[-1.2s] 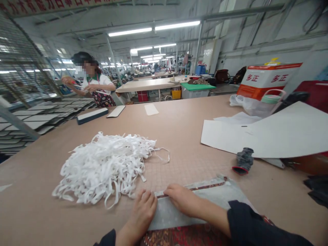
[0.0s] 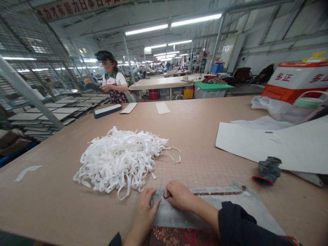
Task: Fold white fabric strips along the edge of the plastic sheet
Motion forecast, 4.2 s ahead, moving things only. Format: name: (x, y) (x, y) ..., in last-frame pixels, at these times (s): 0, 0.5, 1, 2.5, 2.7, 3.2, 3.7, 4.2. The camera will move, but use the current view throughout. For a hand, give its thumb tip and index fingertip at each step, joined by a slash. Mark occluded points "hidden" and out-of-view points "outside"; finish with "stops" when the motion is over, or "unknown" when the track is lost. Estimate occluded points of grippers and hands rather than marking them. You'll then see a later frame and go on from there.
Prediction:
translucent grey plastic sheet: (208, 210) (209, 211) (210, 210) (212, 208) (213, 209) (226, 210) (218, 210) (222, 208)
left hand: (158, 199)/(157, 192) (161, 200)/(161, 195) (160, 202)/(163, 201) (159, 201)/(165, 195) (160, 200)/(166, 196) (173, 205)/(177, 208) (192, 224)/(196, 228) (199, 197)/(201, 196)
right hand: (171, 197)/(168, 197) (168, 191)/(163, 187) (163, 192)/(161, 194) (167, 196)/(165, 195) (175, 194)/(174, 195) (196, 213)/(188, 204) (217, 196)/(213, 195) (217, 196)/(214, 196)

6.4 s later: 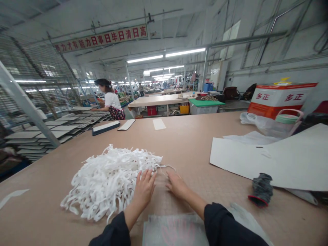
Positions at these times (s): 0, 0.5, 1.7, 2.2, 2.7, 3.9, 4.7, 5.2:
white fabric strip: (169, 167) (196, 188) (188, 218) (188, 223) (188, 220) (189, 216) stops
left hand: (151, 185)/(157, 175) (174, 197)/(173, 202) (155, 212)/(155, 217) (153, 226)/(154, 229) (154, 224)/(155, 228) (196, 226)/(201, 225) (196, 221)/(208, 215) (195, 221)/(208, 215)
right hand: (167, 186)/(164, 178) (197, 189)/(196, 193) (219, 216)/(226, 227) (217, 218)/(221, 226) (217, 216)/(220, 223) (232, 211)/(232, 212) (247, 209)/(246, 209) (248, 209)/(246, 209)

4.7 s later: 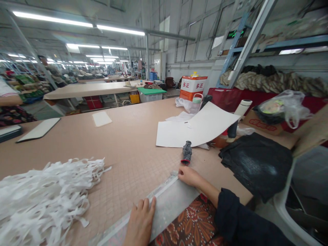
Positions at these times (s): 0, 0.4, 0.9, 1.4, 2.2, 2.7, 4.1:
translucent grey plastic sheet: (161, 208) (161, 208) (161, 208) (161, 208) (169, 197) stops
white fabric strip: (141, 207) (141, 206) (143, 205) (151, 199) (156, 193) stops
left hand: (145, 213)/(155, 199) (144, 214)/(155, 199) (128, 232)/(140, 215) (133, 214)/(141, 208) (175, 179)/(176, 178) (173, 181)/(176, 175) (173, 181)/(176, 176)
right hand: (180, 175)/(180, 176) (181, 175)/(180, 175) (169, 202)/(163, 200) (184, 178)/(183, 179) (182, 174)/(176, 168) (177, 171)/(177, 172) (177, 171)/(175, 170)

